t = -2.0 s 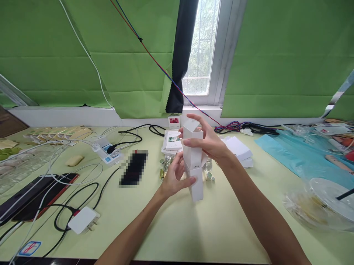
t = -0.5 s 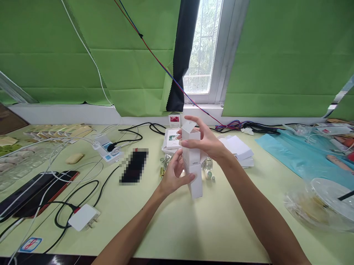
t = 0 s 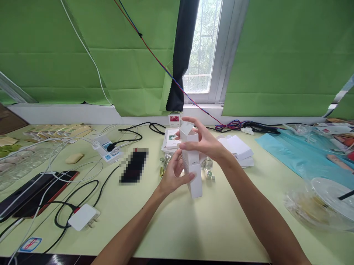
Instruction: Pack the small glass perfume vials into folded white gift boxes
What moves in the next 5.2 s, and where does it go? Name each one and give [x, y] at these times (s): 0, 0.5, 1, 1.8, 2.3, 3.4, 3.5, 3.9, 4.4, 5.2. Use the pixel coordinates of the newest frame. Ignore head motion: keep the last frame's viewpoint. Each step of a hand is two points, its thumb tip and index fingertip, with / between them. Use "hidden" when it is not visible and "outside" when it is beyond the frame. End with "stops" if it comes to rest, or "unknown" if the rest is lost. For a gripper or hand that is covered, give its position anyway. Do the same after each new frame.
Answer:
white folded cardboard insert: [190, 146] [190, 147] [191, 148] [193, 149] [194, 150] [194, 152] [194, 152] [193, 153] [193, 155] [192, 156]
right hand: [179, 147]/[181, 120] [179, 149]/[180, 122] [181, 147]/[180, 120] [191, 141]/[195, 134] [193, 144]/[192, 135] [194, 147]/[192, 137] [193, 148]/[192, 138] [193, 150]/[191, 140] [192, 152]/[189, 142] [189, 157]/[188, 147]

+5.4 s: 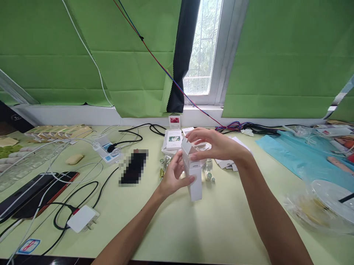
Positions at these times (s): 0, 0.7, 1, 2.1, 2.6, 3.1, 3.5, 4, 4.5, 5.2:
left hand: [195, 178]/[190, 153] [195, 176]/[190, 153] [195, 177]/[190, 152] [189, 172]/[189, 149] [189, 171]/[189, 149] [194, 173]/[189, 150] [194, 174]/[189, 151] stops
right hand: [189, 160]/[187, 149] [190, 164]/[187, 151] [190, 166]/[186, 152] [193, 177]/[187, 154] [192, 178]/[185, 155] [186, 162]/[187, 159] [186, 165]/[186, 161] [186, 167]/[185, 162] [186, 168]/[187, 164] [193, 164]/[195, 170]

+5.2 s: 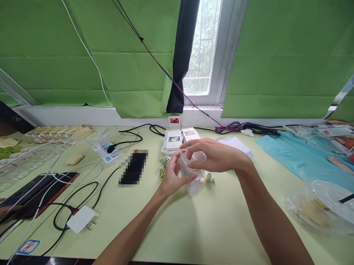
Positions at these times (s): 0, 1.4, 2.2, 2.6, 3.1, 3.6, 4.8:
right hand: [192, 164]/[195, 170] [200, 169]/[200, 179] [200, 169]/[202, 178] [203, 167]/[204, 180] [202, 168]/[203, 180] [202, 169]/[201, 179] [198, 173]/[205, 182]

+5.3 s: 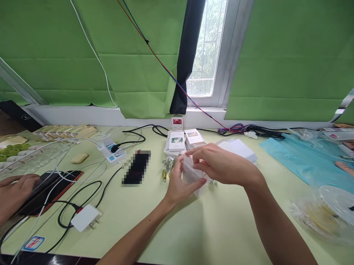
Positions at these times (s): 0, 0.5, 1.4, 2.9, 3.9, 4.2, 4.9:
left hand: [204, 179]/[190, 157] [201, 178]/[187, 158] [202, 180]/[188, 155] [204, 183]/[189, 162] [205, 184]/[187, 163] stops
right hand: [198, 163]/[203, 175] [193, 172]/[191, 169] [197, 173]/[193, 176] [204, 180]/[206, 181] [204, 180]/[206, 181] [203, 183]/[204, 182] [204, 181]/[208, 179]

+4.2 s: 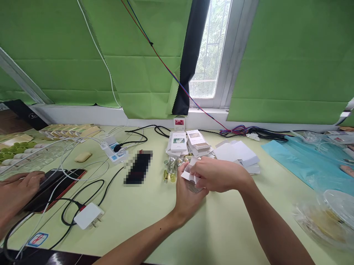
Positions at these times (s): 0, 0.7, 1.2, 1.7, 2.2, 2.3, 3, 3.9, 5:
white cardboard gift box: [192, 180] [193, 180] [192, 181] [193, 181] [193, 181] [193, 181] [201, 179] [203, 178] [204, 179]
left hand: [208, 186]/[189, 163] [207, 184]/[188, 165] [207, 187]/[189, 165] [206, 188]/[190, 167] [207, 188]/[191, 167] [207, 188]/[191, 168] [212, 187]/[194, 168] [213, 188]/[196, 166] [211, 190]/[197, 166]
right hand: [205, 184]/[206, 183] [207, 182]/[210, 179] [203, 187]/[205, 185] [204, 189]/[203, 184] [202, 189]/[202, 183] [201, 189]/[201, 183] [200, 163]/[198, 161] [207, 162]/[200, 155] [206, 175]/[202, 162]

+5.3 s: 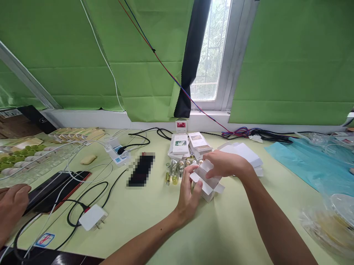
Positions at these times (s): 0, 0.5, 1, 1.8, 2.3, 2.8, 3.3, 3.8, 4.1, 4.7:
white cardboard gift box: [206, 182] [208, 183] [209, 183] [210, 183] [210, 182] [210, 182] [208, 182] [204, 181] [222, 167] [226, 144]
left hand: [201, 180]/[199, 169] [203, 183]/[203, 174] [207, 183]/[209, 181] [207, 184]/[210, 178] [207, 183]/[211, 178] [206, 184]/[210, 177] [199, 180]/[203, 173] [185, 176]/[188, 163] [184, 178]/[186, 167] [221, 214]/[219, 216]
right hand: [208, 178]/[205, 165] [210, 176]/[205, 164] [211, 176]/[207, 165] [211, 176]/[206, 165] [211, 174]/[207, 165] [209, 173]/[205, 162] [204, 165]/[200, 163] [203, 163]/[198, 161] [222, 147]/[217, 146] [231, 131]/[231, 132]

